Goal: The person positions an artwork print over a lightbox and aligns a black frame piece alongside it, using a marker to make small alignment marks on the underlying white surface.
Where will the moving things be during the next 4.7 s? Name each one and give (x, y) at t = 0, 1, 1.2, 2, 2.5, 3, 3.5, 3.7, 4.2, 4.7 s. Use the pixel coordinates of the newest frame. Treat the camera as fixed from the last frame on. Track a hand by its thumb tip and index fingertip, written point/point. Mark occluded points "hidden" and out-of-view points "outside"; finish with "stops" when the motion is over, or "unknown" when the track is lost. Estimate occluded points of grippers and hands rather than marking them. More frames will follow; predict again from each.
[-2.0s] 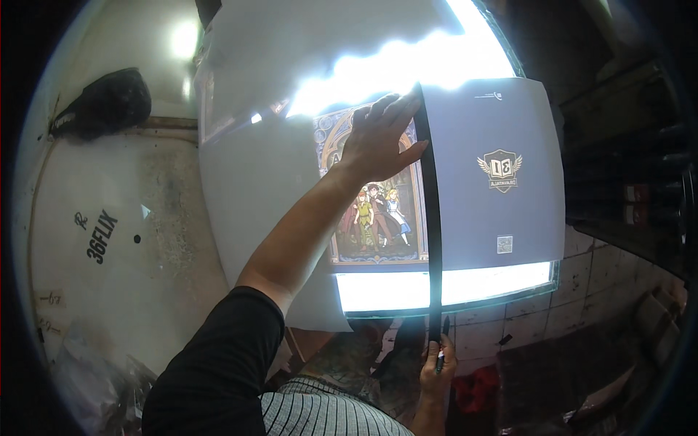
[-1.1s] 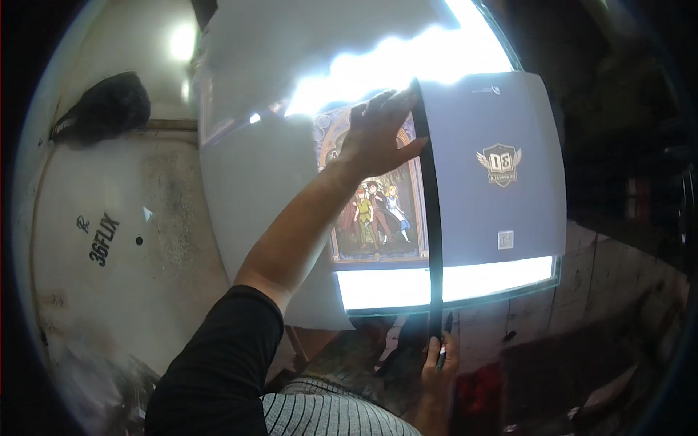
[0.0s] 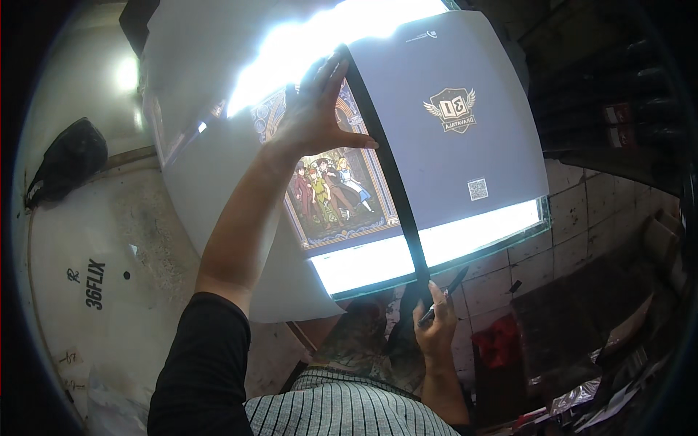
marker pen: (440, 302) (442, 298) (441, 299) (442, 298) (440, 302) (456, 102) (413, 98) (463, 271) (439, 292) (445, 295)
right hand: (421, 300)/(431, 281) (423, 299)/(433, 280) (423, 299)/(433, 280) (423, 298)/(433, 280) (422, 298)/(435, 279) (439, 94)/(445, 76) (391, 100)/(390, 91) (435, 265)/(438, 256) (432, 282)/(438, 271) (435, 279)/(441, 276)

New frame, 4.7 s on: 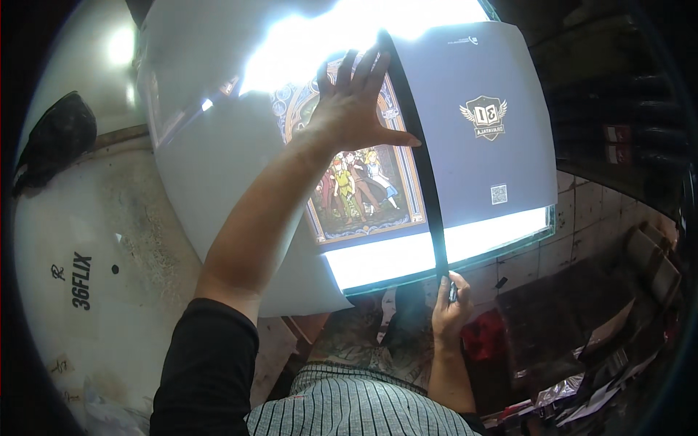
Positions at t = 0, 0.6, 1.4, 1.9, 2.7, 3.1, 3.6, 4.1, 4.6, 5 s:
left hand: (407, 145)/(384, 49) (415, 137)/(394, 55) (417, 133)/(395, 55) (415, 131)/(391, 58) (421, 136)/(401, 66) (421, 136)/(401, 66) (415, 131)/(397, 59) (418, 137)/(399, 63) unknown

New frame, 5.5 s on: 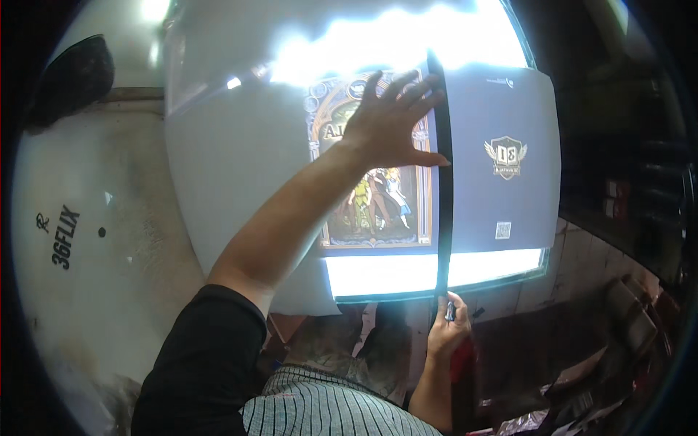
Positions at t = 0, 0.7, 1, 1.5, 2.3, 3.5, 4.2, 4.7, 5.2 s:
long black frame strip: (446, 194) (445, 192) (444, 192) (445, 190) (445, 195) (447, 195) (461, 198) (470, 200) (453, 202)
marker pen: (450, 311) (451, 310) (450, 309) (450, 309) (450, 311) (464, 228) (463, 280) (503, 322) (481, 304)
left hand: (441, 161)/(437, 88) (442, 163)/(435, 87) (439, 158)/(435, 84) (439, 157)/(437, 84) (441, 164)/(440, 90) (446, 176)/(440, 85) unknown
right hand: (441, 294)/(448, 294) (441, 294)/(448, 294) (442, 292)/(449, 291) (441, 293)/(448, 292) (441, 294)/(448, 294) (454, 221)/(462, 215) (459, 279)/(466, 274) (464, 318)/(478, 311) (446, 303)/(459, 296)

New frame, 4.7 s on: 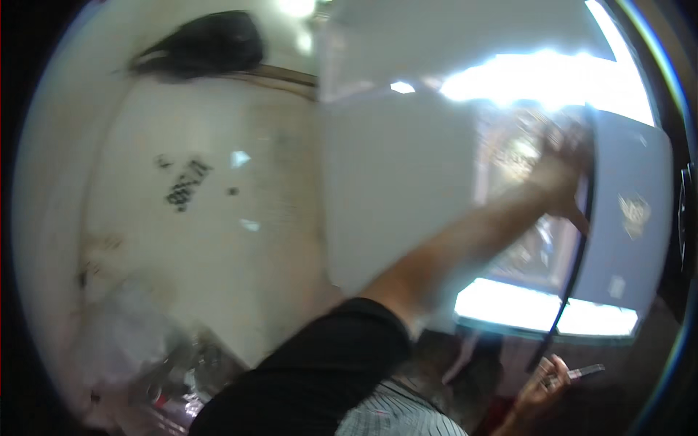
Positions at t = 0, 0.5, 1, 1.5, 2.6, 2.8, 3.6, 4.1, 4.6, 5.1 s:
long black frame strip: (583, 240) (571, 238) (556, 216) (548, 211) stops
marker pen: (576, 374) (566, 349) (549, 347) (539, 338) stops
left hand: (582, 235)/(590, 144) (574, 203)/(562, 112) (561, 171)/(556, 87) (548, 168)/(544, 102) (549, 166)/(546, 105) (551, 166)/(548, 106) (543, 189)/(559, 108) (543, 190)/(558, 108) (541, 189)/(551, 101) (541, 195)/(543, 102)
right hand: (544, 361)/(559, 356) (535, 341)/(549, 336) (511, 342)/(532, 332) (503, 333)/(525, 323) (504, 334)/(524, 322) (505, 333)/(526, 322) stops

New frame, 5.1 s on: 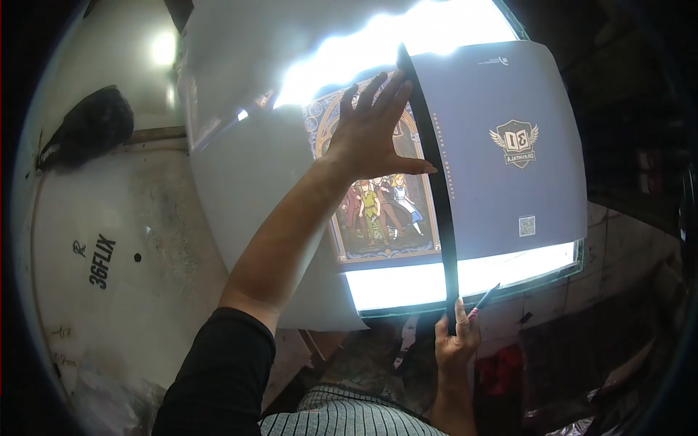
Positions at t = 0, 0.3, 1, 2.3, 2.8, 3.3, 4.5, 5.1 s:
marker pen: (478, 307) (479, 307) (478, 307) (480, 309) (476, 306) (588, 248) (493, 309) (470, 325)
right hand: (447, 312)/(459, 295) (448, 311)/(459, 295) (447, 312)/(460, 295) (450, 313)/(462, 296) (445, 311)/(459, 294) (581, 287)/(604, 238) (479, 308)/(476, 300) (445, 320)/(463, 315)

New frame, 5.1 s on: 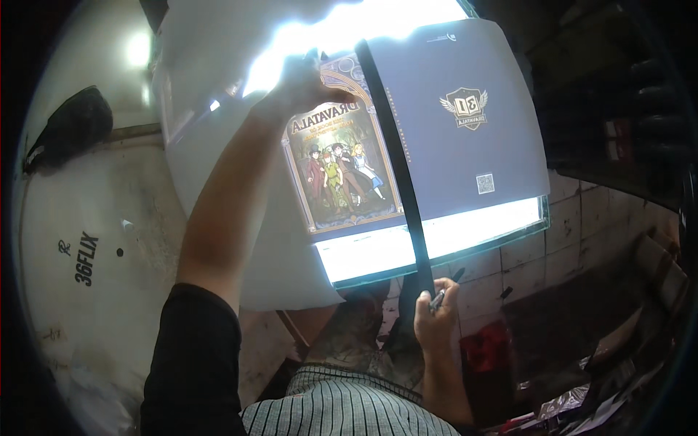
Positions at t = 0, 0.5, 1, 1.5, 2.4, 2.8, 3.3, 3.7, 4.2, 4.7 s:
long black frame strip: (401, 172) (465, 179) (464, 183) (447, 169) (421, 135) (420, 135) (418, 132) (421, 132) (425, 137) (423, 154)
marker pen: (445, 291) (481, 311) hidden hidden (482, 254) (482, 254) (485, 253) (484, 252) (486, 257) (493, 282)
artwork print: (401, 129) (396, 86) outside outside outside outside outside outside outside hidden
white paper sheet: (256, 234) (256, 234) (256, 234) (267, 194) (320, 171) stops
left hand: (357, 99)/(321, 58) (356, 21)/(343, 0) (295, 33)/(276, 14) (382, 224)/(361, 182) (382, 77)/(367, 41) (387, 81)/(370, 41) (385, 78)/(361, 39) (389, 81)/(361, 38) (392, 83)/(370, 38) (374, 67)/(355, 25)
right hand: (420, 288)/(437, 283) (456, 314)/(469, 315) (453, 322)/(472, 320) (452, 307)/(469, 308) (444, 260)/(456, 246) (446, 259)/(460, 245) (447, 256)/(461, 244) (450, 257)/(464, 244) (452, 258)/(460, 246) (456, 268)/(468, 264)

